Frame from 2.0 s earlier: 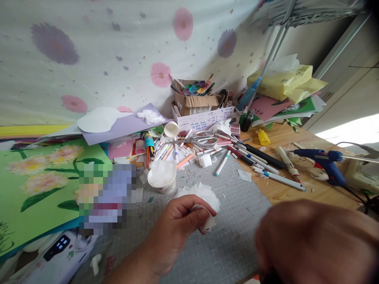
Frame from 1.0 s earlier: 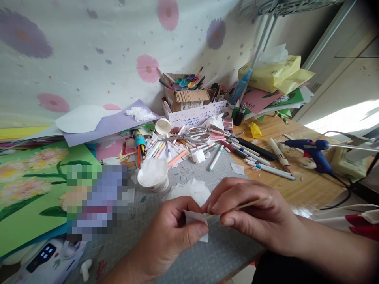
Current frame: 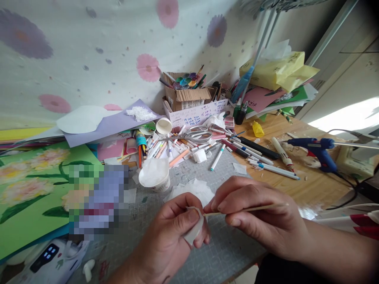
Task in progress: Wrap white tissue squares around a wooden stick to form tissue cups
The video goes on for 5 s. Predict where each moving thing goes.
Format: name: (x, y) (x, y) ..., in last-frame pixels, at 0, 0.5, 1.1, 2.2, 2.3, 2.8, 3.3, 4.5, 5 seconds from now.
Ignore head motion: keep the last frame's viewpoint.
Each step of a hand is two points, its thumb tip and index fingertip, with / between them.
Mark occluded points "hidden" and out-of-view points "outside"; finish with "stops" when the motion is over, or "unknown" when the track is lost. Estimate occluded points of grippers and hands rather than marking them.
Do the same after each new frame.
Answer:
flat wooden stick: (248, 209) (244, 209) (243, 208) (235, 203) (235, 201) (238, 198) (234, 201) hidden hidden
white tissue square: (195, 227) (196, 222) (196, 219) (195, 213) (198, 214) (195, 214) (192, 215) (195, 209) (195, 210)
left hand: (199, 208)/(201, 215) (209, 217)/(205, 225) (202, 214)/(208, 222) (208, 215)/(203, 219) (201, 207)/(202, 218) (201, 209)/(203, 215) (201, 210)/(203, 218) (199, 205)/(202, 210) (200, 205)/(203, 209)
right hand: (231, 220)/(218, 220) (230, 220)/(221, 223) (227, 220)/(220, 222) (220, 213)/(215, 218) (220, 209)/(215, 213) (223, 207)/(220, 208) (220, 211)/(215, 212) unknown

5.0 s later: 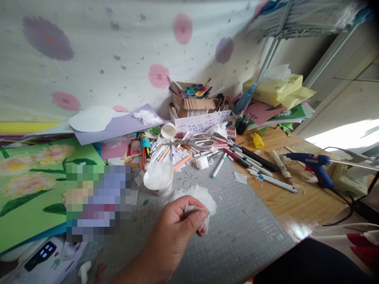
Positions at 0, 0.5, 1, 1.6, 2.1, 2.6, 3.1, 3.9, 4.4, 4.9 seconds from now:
flat wooden stick: hidden hidden (243, 190) (242, 207) (245, 209) (250, 217) (252, 213) (255, 219) stops
white tissue square: (198, 215) (199, 215) (199, 219) (199, 221) (198, 220) (196, 219) (204, 228) (206, 232) stops
left hand: (204, 210)/(207, 215) (205, 209)/(205, 217) (210, 216)/(212, 223) (213, 224)/(212, 231) (210, 222)/(212, 229) (203, 209)/(207, 225) (215, 227)/(208, 230) (213, 229)/(211, 231) stops

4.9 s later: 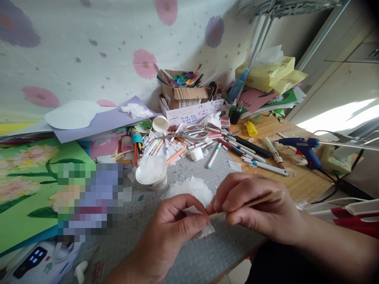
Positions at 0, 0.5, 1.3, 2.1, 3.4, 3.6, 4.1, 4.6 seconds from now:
flat wooden stick: (246, 205) (218, 177) (217, 175) hidden (248, 188) (253, 203) (249, 209) (247, 208)
white tissue square: (200, 223) (189, 209) (193, 212) (193, 209) (191, 210) (195, 213) stops
left hand: (207, 217)/(205, 221) (196, 208)/(198, 218) (202, 209)/(205, 212) (196, 207)/(204, 203) (200, 204)/(202, 214) (204, 209)/(205, 214) (202, 209)/(202, 213) (202, 210)/(202, 212)
right hand: (227, 227)/(228, 225) (208, 181)/(215, 184) (208, 177)/(213, 180) (212, 200)/(214, 202) (230, 202)/(228, 200) (231, 223)/(228, 218) (227, 226)/(221, 223) (227, 227)/(220, 225)

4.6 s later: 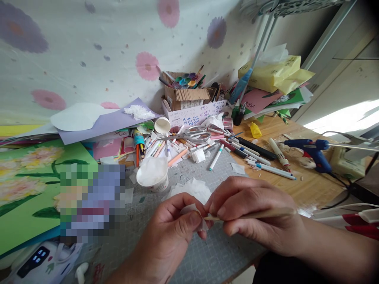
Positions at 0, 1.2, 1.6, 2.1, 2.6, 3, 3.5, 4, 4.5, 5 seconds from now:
flat wooden stick: (251, 215) (241, 216) (239, 211) (230, 194) (222, 187) (225, 170) (220, 172) (221, 180) hidden hidden
white tissue square: (195, 215) (195, 213) (198, 214) (198, 214) (201, 204) (207, 189) (203, 192) (203, 192) hidden hidden
left hand: (203, 214)/(203, 216) (201, 208)/(202, 217) (202, 208)/(204, 215) (208, 222)/(204, 216) (192, 202)/(194, 210) (179, 200)/(182, 205) (178, 196)/(185, 193) (182, 197)/(189, 199) (182, 199)/(192, 202) (184, 201)/(194, 204)
right hand: (229, 235)/(222, 232) (220, 233)/(218, 233) (217, 229)/(216, 229) (212, 209)/(213, 210) (209, 195)/(212, 197) (214, 175)/(218, 176) (213, 175)/(216, 178) (212, 188)/(215, 190) (202, 158)/(203, 161) (196, 160)/(196, 159)

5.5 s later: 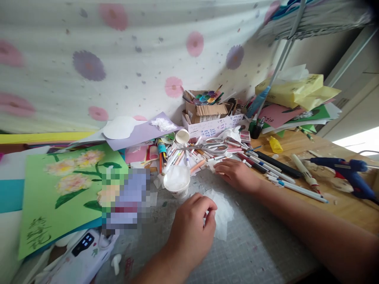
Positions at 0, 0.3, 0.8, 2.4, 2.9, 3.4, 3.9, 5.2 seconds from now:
flat wooden stick: hidden hidden (228, 169) (254, 162) (263, 166) (264, 179) (247, 196) (236, 157)
small stack of white tissue squares: (217, 170) (218, 173) (222, 175) (226, 176) stops
white tissue square: hidden hidden hidden (236, 173) (243, 180) (241, 197) (226, 205) (213, 203)

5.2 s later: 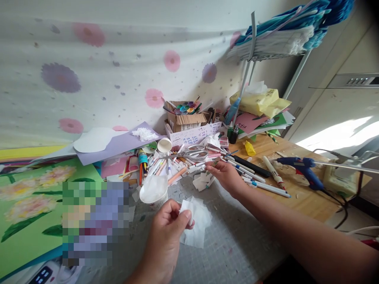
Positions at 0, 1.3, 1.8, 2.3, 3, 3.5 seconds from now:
flat wooden stick: (213, 163) (226, 240) (226, 246) (225, 245) (228, 217) (226, 216)
white tissue square: (187, 211) (186, 217) (188, 220) (189, 220) (198, 215) (200, 226)
left hand: (191, 209)/(184, 218) (188, 208)/(191, 220) (188, 209)/(192, 224) (190, 211)/(193, 222) (198, 225)/(192, 224) (199, 224)/(202, 226)
right hand: (207, 165)/(205, 166) (207, 246)/(199, 240) (206, 250)/(199, 245) (206, 250)/(198, 245) (209, 222)/(207, 225) (209, 220)/(208, 226)

